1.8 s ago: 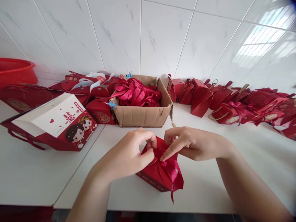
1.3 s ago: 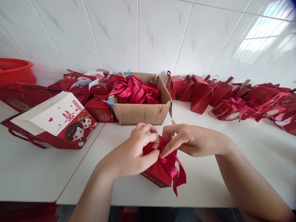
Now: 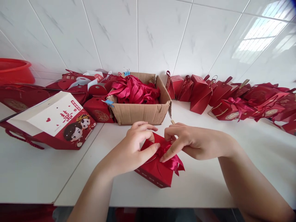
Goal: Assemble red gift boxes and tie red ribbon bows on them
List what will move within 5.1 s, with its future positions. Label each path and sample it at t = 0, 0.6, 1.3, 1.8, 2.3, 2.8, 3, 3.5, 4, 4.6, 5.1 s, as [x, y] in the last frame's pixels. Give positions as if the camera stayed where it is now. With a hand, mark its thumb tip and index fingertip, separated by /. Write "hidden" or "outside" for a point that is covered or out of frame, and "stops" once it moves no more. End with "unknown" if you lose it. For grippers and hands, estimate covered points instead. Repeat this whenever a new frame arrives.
red gift box with ribbon bow: [156, 163] [158, 163] [160, 162] [162, 162] [162, 162] [163, 162] [164, 163] [164, 164] [162, 164] [158, 165] [158, 164]
left hand: [159, 145]/[151, 150] [161, 145]/[156, 148] [163, 144]/[154, 148] [165, 143]/[155, 148] [165, 144]/[151, 151] [166, 144]/[154, 152] [164, 144]/[151, 152] [164, 148]/[149, 151] [165, 137]/[157, 152] [158, 139]/[157, 153] [152, 135]/[150, 150]
right hand: [179, 145]/[162, 165] [173, 141]/[166, 143] [169, 143]/[164, 137] [172, 140]/[170, 139] [175, 135]/[173, 131] [169, 137]/[175, 142] [168, 134]/[172, 140] [169, 131]/[174, 135] [173, 134]/[177, 138] [159, 157]/[161, 156] [161, 156]/[166, 156]

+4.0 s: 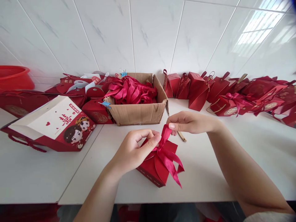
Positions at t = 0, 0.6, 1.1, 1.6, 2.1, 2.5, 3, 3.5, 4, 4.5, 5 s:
red gift box with ribbon bow: [158, 162] [154, 162] [153, 161] [154, 160] [155, 158] [156, 157] [158, 161] [157, 161] [152, 161] [152, 162] [232, 105]
left hand: [160, 136]/[154, 150] [154, 138]/[154, 151] [149, 134]/[147, 149] [150, 136]/[146, 149] [154, 142]/[143, 150] [161, 142]/[142, 149] [162, 146]/[140, 147] [155, 134]/[150, 153] [154, 131]/[152, 151] [155, 131]/[156, 147] [146, 135]/[149, 143]
right hand: [168, 132]/[173, 136] [155, 154]/[157, 154] [158, 154]/[162, 154] [158, 150]/[160, 146] [168, 141]/[179, 140] [166, 137]/[175, 140] [166, 138]/[173, 139] [167, 144]/[166, 139] [156, 154]/[159, 154] [157, 156]/[162, 156] [173, 144]/[164, 138]

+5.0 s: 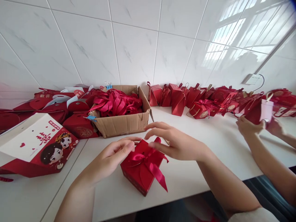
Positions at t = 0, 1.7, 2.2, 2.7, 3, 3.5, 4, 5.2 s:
red and white cartoon couple gift box: [39, 146] [39, 146] [30, 148] [34, 149] [23, 163] [133, 150] [130, 144] [121, 136]
gold strap handle: [161, 140] [161, 140] [161, 140] [161, 140] [161, 140] [161, 140] [161, 140] [149, 129]
left hand: [132, 144]/[136, 151] [119, 179]/[127, 160] [28, 145]/outside [24, 145]/outside outside [123, 136]/[110, 120] [121, 135]/[121, 134] [148, 149]/[144, 157]
right hand: [155, 148]/[148, 144] [206, 119]/[210, 118] unknown

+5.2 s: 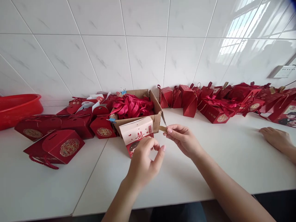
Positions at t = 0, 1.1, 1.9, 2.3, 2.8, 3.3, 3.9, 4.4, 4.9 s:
red and white cartoon couple gift box: [138, 136] [138, 136] [138, 136] [138, 136] [138, 136] [138, 136] [136, 138] [143, 141] [154, 149]
gold strap handle: [163, 129] [148, 128] [141, 128] [141, 128] [142, 128] [156, 157] [158, 156] [159, 146] [158, 153]
left hand: [162, 147]/[159, 154] [160, 144]/[162, 149] [156, 146]/[152, 156] [159, 146]/[154, 157] [155, 147]/[156, 154] [153, 155]/[149, 165] [126, 135]/[119, 145] [136, 136]/[130, 135] [146, 139]/[149, 136]
right hand: [168, 132]/[167, 132] [164, 145]/[159, 141] [159, 148]/[156, 148] [161, 147]/[156, 146] [162, 146]/[159, 144] [160, 159]/[152, 156] [161, 151]/[156, 152] [160, 143]/[161, 143] [159, 144]/[160, 144]

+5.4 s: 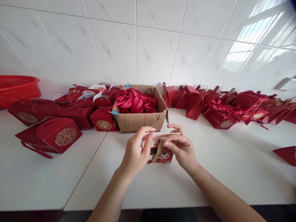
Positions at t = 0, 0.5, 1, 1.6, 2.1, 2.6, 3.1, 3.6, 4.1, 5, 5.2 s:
red and white cartoon couple gift box: [160, 148] [161, 150] [166, 148] [162, 146] [162, 153] [165, 150] [168, 149] [165, 150] stops
gold strap handle: [159, 150] [160, 152] [166, 146] [133, 159] [130, 167] [153, 175] [155, 162] [155, 169] [158, 167] [156, 167] [158, 161]
left hand: [152, 135]/[155, 134] [154, 138]/[157, 140] [168, 148]/[162, 138] [136, 158]/[132, 163] [124, 162]/[111, 149] [152, 158]/[172, 157] [164, 152]/[172, 154] [166, 165]/[173, 155] [164, 162]/[164, 156] [165, 164]/[165, 158] [168, 162]/[166, 157]
right hand: [164, 143]/[165, 142] [165, 140]/[167, 140] [167, 140]/[175, 140] [166, 157]/[176, 157] [167, 167]/[176, 167] [166, 166]/[175, 166] [166, 163]/[175, 162] [166, 163]/[174, 162] [167, 159]/[175, 159] [169, 163]/[177, 164] [170, 159]/[179, 162]

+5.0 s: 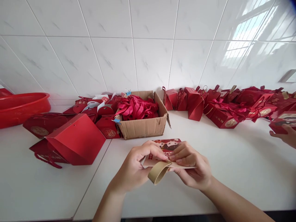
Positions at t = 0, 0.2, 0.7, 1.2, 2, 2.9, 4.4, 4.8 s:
red and white cartoon couple gift box: [166, 152] [167, 152] [170, 152] [168, 156] [172, 157] [161, 153] [186, 102] [186, 102]
gold strap handle: [158, 172] [160, 166] [163, 157] [165, 156] [168, 142] [140, 134] hidden [173, 89]
left hand: [167, 168]/[167, 162] [170, 166]/[168, 161] [166, 156]/[166, 157] [163, 155]/[164, 157] [168, 146]/[166, 149] [149, 139]/[141, 134] [124, 133]/[120, 126] [116, 133]/[114, 127]
right hand: [170, 167]/[178, 168] [172, 163]/[180, 165] [171, 161]/[182, 161] [168, 161]/[164, 152] [171, 151]/[173, 152] [167, 162]/[170, 145] [179, 100]/[179, 96] [148, 103]/[149, 100]

